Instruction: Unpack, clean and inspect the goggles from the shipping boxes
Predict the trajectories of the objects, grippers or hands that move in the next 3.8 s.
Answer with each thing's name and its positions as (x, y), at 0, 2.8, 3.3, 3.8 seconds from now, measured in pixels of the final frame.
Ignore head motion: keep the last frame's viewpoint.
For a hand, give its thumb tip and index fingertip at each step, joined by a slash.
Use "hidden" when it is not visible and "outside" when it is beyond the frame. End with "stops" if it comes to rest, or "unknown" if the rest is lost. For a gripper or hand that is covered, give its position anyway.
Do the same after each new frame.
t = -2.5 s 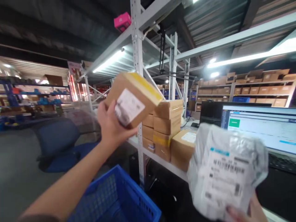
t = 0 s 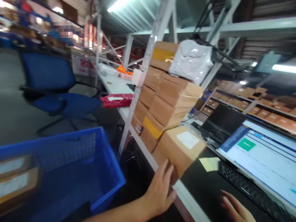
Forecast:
large cardboard box with shipping label: (179, 151) (270, 206) (269, 206) (263, 200)
left hand: (176, 192)/(173, 165) (268, 213)/(245, 173) (247, 185)/(217, 159) (252, 182)/(218, 148)
right hand: (224, 198)/(219, 191) outside outside/(271, 207) outside/(266, 202)

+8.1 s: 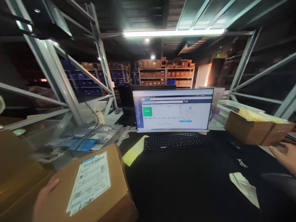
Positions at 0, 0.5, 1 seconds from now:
gray handheld barcode scanner: hidden outside (226, 181)

